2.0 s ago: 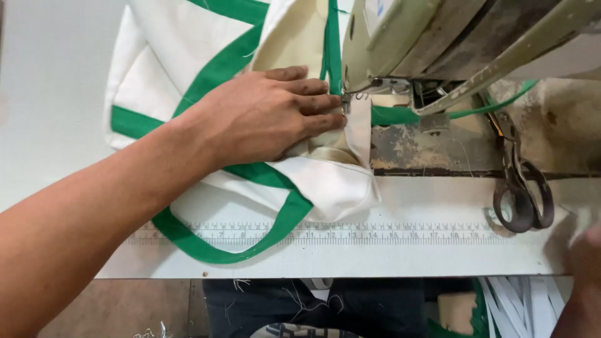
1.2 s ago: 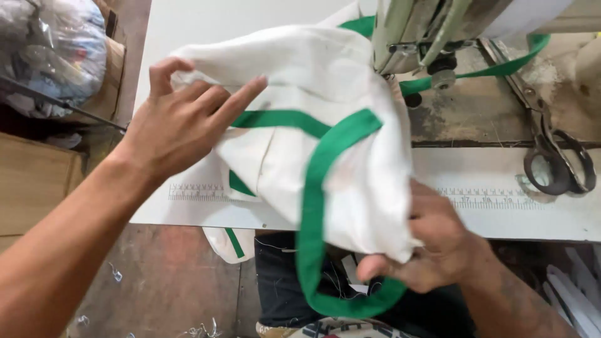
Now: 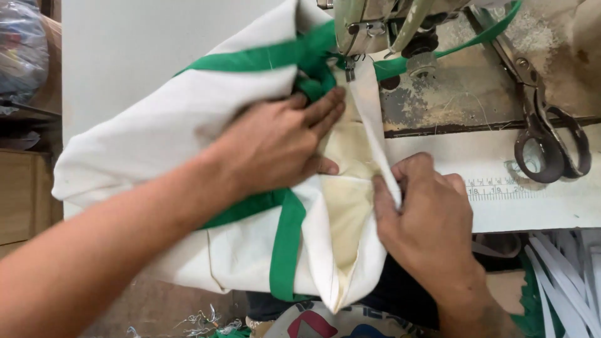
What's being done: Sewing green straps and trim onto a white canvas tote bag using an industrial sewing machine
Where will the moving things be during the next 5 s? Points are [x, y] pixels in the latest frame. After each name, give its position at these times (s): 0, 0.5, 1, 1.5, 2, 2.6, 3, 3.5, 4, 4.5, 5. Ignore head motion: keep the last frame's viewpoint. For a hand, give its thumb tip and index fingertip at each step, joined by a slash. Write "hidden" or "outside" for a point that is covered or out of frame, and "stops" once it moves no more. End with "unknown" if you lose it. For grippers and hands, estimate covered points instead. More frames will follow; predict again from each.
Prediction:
white canvas tote bag with green straps: [239, 164] [232, 169] [240, 166] [236, 161] [239, 161] [233, 164] [235, 162] [220, 135] [225, 148] [253, 173] [275, 178]
left hand: [343, 172]/[347, 101] [331, 142]/[349, 116] [338, 159]/[363, 104] [327, 137]/[351, 114] [331, 115]/[344, 82] [311, 154]/[345, 124] [314, 151]/[348, 123] [318, 128]/[342, 97] [324, 263]/[317, 255] [368, 294]/[349, 304] [330, 166]/[335, 153]
right hand: [375, 181]/[398, 177] [364, 199]/[372, 189] [361, 169]/[365, 150] [360, 162]/[356, 117] [357, 162]/[355, 119] [347, 158]/[346, 113] [345, 164]/[347, 113] [345, 141]/[347, 92] [353, 122]/[358, 77] [507, 178]/[514, 142] [403, 201]/[416, 192]

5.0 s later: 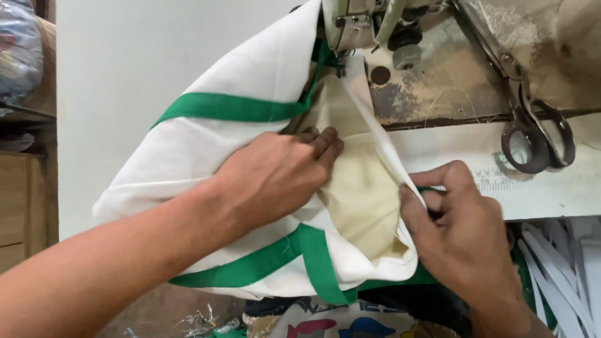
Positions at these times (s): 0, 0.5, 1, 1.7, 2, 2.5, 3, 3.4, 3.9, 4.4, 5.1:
white canvas tote bag with green straps: [272, 174] [255, 168] [251, 167] [244, 162] [237, 153] [230, 142] [222, 120] [208, 115] [265, 165] [265, 190] [257, 182]
left hand: [326, 161]/[331, 149] [338, 179]/[362, 139] [326, 188]/[362, 137] [317, 192]/[351, 146] [323, 186]/[350, 142] [310, 172]/[344, 127] [310, 148]/[344, 100] [301, 228]/[292, 144] [387, 250]/[392, 237] [352, 213]/[346, 153] [335, 193]/[355, 136]
right hand: [398, 195]/[410, 187] [364, 215]/[371, 212] [361, 174]/[365, 145] [346, 176]/[352, 133] [344, 174]/[351, 131] [341, 160]/[344, 115] [347, 132]/[346, 94] [440, 151]/[436, 123] [363, 218]/[382, 193] [373, 229]/[385, 221] [375, 235]/[381, 237]

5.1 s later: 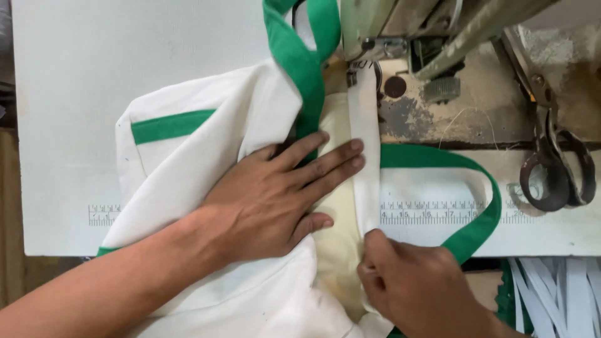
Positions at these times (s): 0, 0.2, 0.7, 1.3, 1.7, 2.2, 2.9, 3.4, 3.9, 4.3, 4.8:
white canvas tote bag with green straps: [249, 202] [244, 193] [244, 199] [237, 189] [235, 179] [243, 228] [249, 280] [264, 255] [278, 233] [280, 261] [280, 258]
left hand: [336, 223]/[363, 161] [330, 221]/[357, 159] [326, 220]/[351, 155] [337, 188]/[358, 134] [338, 171]/[358, 117] [231, 317]/[180, 249] outside outside/[321, 288] [340, 291]/[290, 266] [320, 288]/[283, 235] [305, 258]/[254, 229]
right hand: [375, 262]/[381, 267] [360, 253]/[371, 229] [355, 215]/[362, 134] [357, 222]/[358, 106] [357, 205]/[360, 83] [352, 201]/[355, 116] [273, 250]/[276, 207] [371, 317]/[374, 292] [317, 316]/[320, 298] outside outside

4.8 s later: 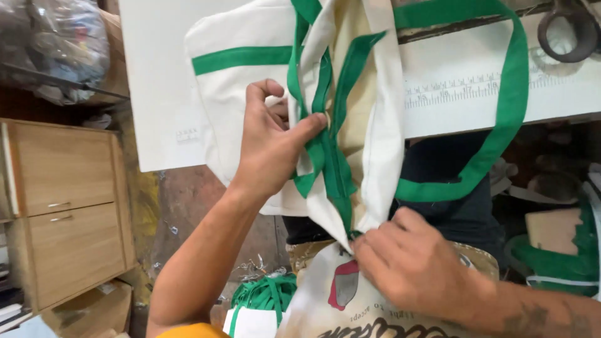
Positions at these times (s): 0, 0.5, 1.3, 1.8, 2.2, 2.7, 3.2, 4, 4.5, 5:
white canvas tote bag with green straps: [300, 108] [295, 102] [288, 101] [294, 96] [293, 93] [293, 107] [300, 103] [298, 95] [297, 104] [296, 97]
left hand: [322, 114]/[282, 96] [306, 112]/[280, 85] [365, 173]/[349, 144] [343, 166]/[356, 162] [342, 173]/[346, 167] [352, 183]/[334, 188] [368, 192]/[355, 206] [358, 90]/[372, 75] [364, 77]/[359, 23] [366, 100]/[357, 68]
right hand: [348, 242]/[375, 257] [316, 154]/[327, 148] [360, 122]/[376, 108] [349, 190]/[363, 191] [367, 208]/[379, 218] [383, 200]/[395, 204] [400, 201]/[414, 184] [389, 189]/[419, 182] [388, 194]/[417, 192] [386, 196]/[414, 196]

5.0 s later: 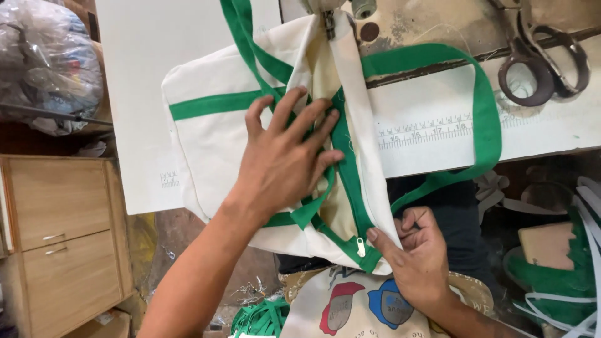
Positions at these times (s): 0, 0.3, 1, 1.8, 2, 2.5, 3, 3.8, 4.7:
white canvas tote bag with green straps: [277, 141] [273, 142] [270, 140] [271, 133] [270, 133] [260, 124] [260, 124] [256, 118] [257, 109]
left hand: [343, 146]/[333, 114] [345, 141]/[331, 99] [346, 149]/[330, 107] [349, 146]/[332, 97] [346, 143]/[324, 116] [343, 138]/[329, 101] [347, 138]/[330, 89] [338, 135]/[327, 85] [342, 108]/[326, 52]
right hand: [373, 231]/[401, 230] [372, 233]/[403, 233] [375, 259]/[368, 245] [383, 250]/[374, 243] [367, 250]/[367, 235] [352, 133]/[335, 80] [349, 138]/[336, 72] [348, 136]/[336, 69] [351, 105]/[334, 43]

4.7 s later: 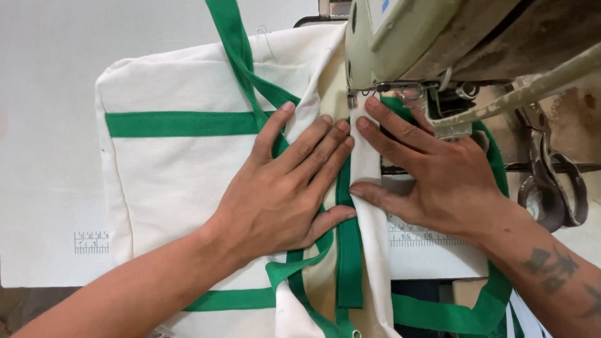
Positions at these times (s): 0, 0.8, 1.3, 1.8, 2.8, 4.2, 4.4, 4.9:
white canvas tote bag with green straps: [244, 183] [243, 183] [243, 175] [249, 172] [268, 227] [250, 211] [253, 215] [246, 209]
left hand: [362, 212]/[351, 137] [361, 212]/[352, 131] [354, 201]/[355, 120] [349, 193]/[353, 115] [208, 331]/[283, 309] [320, 308]/[348, 264] [334, 304]/[365, 278] [365, 322]/[359, 313]
right hand: [359, 191]/[359, 124] [357, 189]/[354, 132] [367, 179]/[370, 119] unknown

